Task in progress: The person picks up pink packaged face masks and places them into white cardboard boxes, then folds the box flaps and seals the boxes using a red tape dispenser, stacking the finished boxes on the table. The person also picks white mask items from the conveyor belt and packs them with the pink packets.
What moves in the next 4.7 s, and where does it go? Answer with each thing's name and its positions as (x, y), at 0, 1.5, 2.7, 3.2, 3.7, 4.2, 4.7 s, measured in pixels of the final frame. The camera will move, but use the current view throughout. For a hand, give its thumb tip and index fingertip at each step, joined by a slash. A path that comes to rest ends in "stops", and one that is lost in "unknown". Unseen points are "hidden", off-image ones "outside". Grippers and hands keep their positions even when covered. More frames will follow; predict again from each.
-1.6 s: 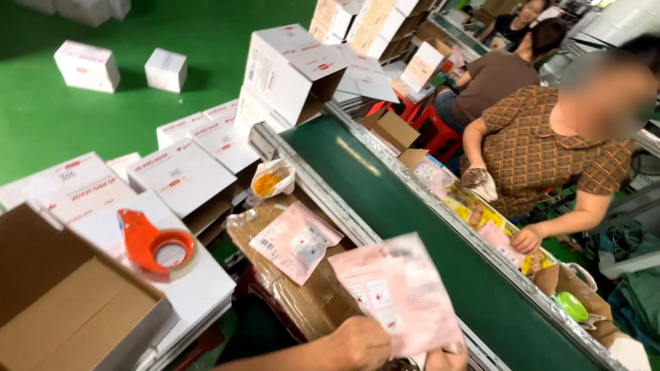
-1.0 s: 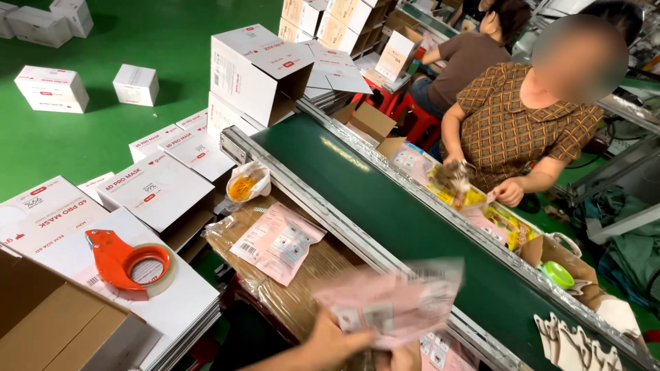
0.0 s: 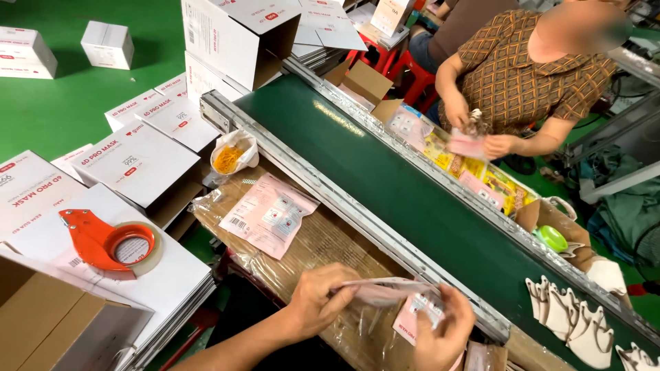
pink mask pouch: (386, 292) (294, 221) stops
pink mask pouch: (418, 315) (418, 315) (418, 315) (418, 315) (418, 315) (448, 344) (435, 327)
bunch of white face masks: (569, 319) (570, 323) (404, 306) (377, 311) (384, 351) outside outside
left hand: (355, 290)/(359, 285) (284, 197)/(278, 175) (367, 321)/(391, 302) (363, 327)/(374, 301) (370, 339)/(378, 329) (423, 362)/(423, 355) (425, 361)/(422, 347)
right hand: (417, 312)/(437, 294) (544, 322)/(596, 320) (411, 352)/(445, 313) (371, 329)/(377, 308) (384, 347)/(397, 313) outside outside

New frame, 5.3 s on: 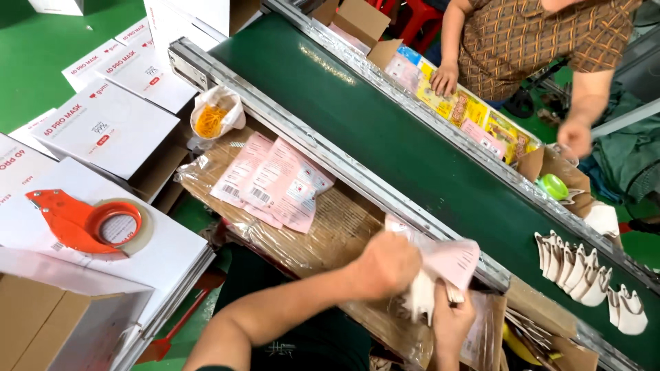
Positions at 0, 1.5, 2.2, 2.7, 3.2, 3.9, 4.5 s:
pink mask pouch: (438, 256) (412, 259) (405, 295) (421, 310) (365, 258) (329, 219) (327, 216)
left hand: (410, 276)/(408, 270) (394, 298)/(397, 269) (375, 277)/(374, 275) (382, 297)/(386, 296) (308, 227)/(324, 191) (328, 252)/(350, 218) (360, 301)/(371, 277)
right hand: (440, 285)/(444, 277) (389, 310)/(395, 270) (454, 302)/(467, 286) (474, 330)/(467, 319) (383, 271)/(384, 261) (352, 247)/(363, 231) (352, 244)/(357, 229)

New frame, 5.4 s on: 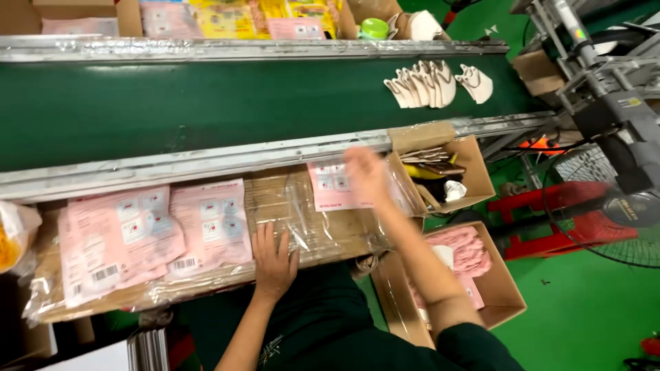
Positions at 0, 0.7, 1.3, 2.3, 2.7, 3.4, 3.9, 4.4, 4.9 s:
pink mask pouch: (334, 185) (334, 185) (334, 185) (334, 185) (334, 185) (362, 182) (316, 201) (285, 195) (286, 197)
bunch of white face masks: (421, 86) (438, 81) (373, 122) (317, 231) (337, 250) (420, 217) (360, 217) (337, 230) hidden
left hand: (297, 250)/(285, 230) (304, 251)/(298, 230) (322, 240)/(317, 217) (317, 238)/(306, 213) (326, 243)/(327, 233) (361, 209)/(358, 203) (327, 229)/(322, 224) (291, 239)/(282, 219) (303, 242)/(288, 218)
right hand: (349, 162)/(348, 155) (419, 105)/(435, 72) (393, 128)/(385, 108) (330, 228)/(324, 209) (342, 241)/(335, 213) (435, 213)/(432, 206) (364, 195)/(368, 188) (336, 199)/(334, 183) (340, 230)/(328, 211)

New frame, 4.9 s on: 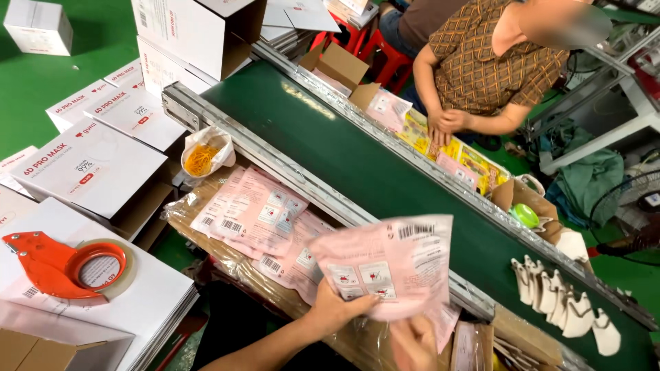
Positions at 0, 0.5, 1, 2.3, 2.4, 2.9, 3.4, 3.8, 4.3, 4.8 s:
pink mask pouch: (387, 266) (399, 315) (404, 323) (317, 253) stops
pink mask pouch: (443, 322) (443, 322) (443, 322) (443, 322) (443, 322) (443, 322) (459, 288) (438, 298) (438, 324) (438, 324)
left hand: (380, 308)/(379, 280) (385, 335)/(390, 308) (374, 308)/(374, 309) outside/(379, 365) (370, 368)/(376, 349) (364, 365)/(366, 343) outside/(371, 348) outside/(369, 342) (359, 355)/(367, 319) outside/(345, 342)
right hand: (396, 332)/(396, 307) (410, 332)/(394, 317) (447, 337)/(444, 327) (341, 268)/(338, 261) (342, 279)/(341, 271) (340, 293)/(343, 285) (380, 310)/(397, 297) (399, 329)/(413, 316) (364, 315)/(358, 309) (356, 304)/(349, 298)

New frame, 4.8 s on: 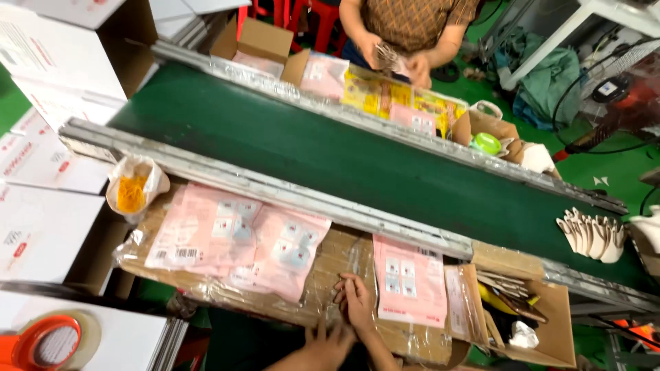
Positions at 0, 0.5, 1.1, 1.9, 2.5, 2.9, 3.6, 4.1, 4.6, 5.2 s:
bunch of white face masks: (592, 234) (592, 234) (592, 234) (552, 222) (538, 214) (528, 212) (413, 282) (370, 293) (358, 294) outside
left hand: (347, 362)/(348, 321) outside outside outside outside outside (379, 318)/(395, 298) (366, 316)/(365, 295) (363, 326)/(357, 287) (398, 318)/(398, 316)
right hand: (347, 283)/(340, 278) (346, 286)/(341, 281) (528, 233)/(547, 223) (515, 241)/(534, 224) (510, 234)/(524, 211) (508, 236)/(513, 211) (413, 340)/(413, 314) (379, 324)/(384, 298) (368, 314)/(373, 300) (466, 370)/(456, 347)

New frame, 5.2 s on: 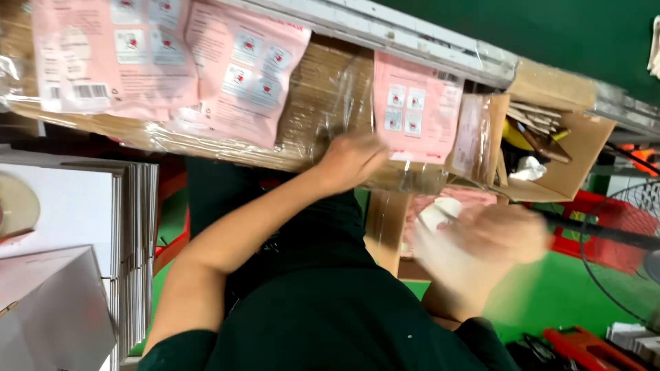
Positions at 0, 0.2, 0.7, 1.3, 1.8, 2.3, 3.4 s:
pink mask pouch: (416, 108) (427, 120) (398, 104) (428, 84) (408, 102) (415, 133) (415, 183)
bunch of white face masks: (469, 258) (503, 192) (468, 164) (416, 184) hidden hidden hidden
left hand: (385, 163)/(384, 160) (419, 170)/(421, 157) (421, 135)/(417, 127) (375, 184)/(369, 176) (389, 166)/(386, 133) (407, 192)/(406, 166) (382, 174)/(383, 167)
right hand: (455, 216)/(448, 192) (513, 212)/(516, 190) (479, 187)/(485, 169) (458, 133)/(481, 113) (413, 155)/(419, 131) (415, 165)/(429, 124) (445, 178)/(444, 159)

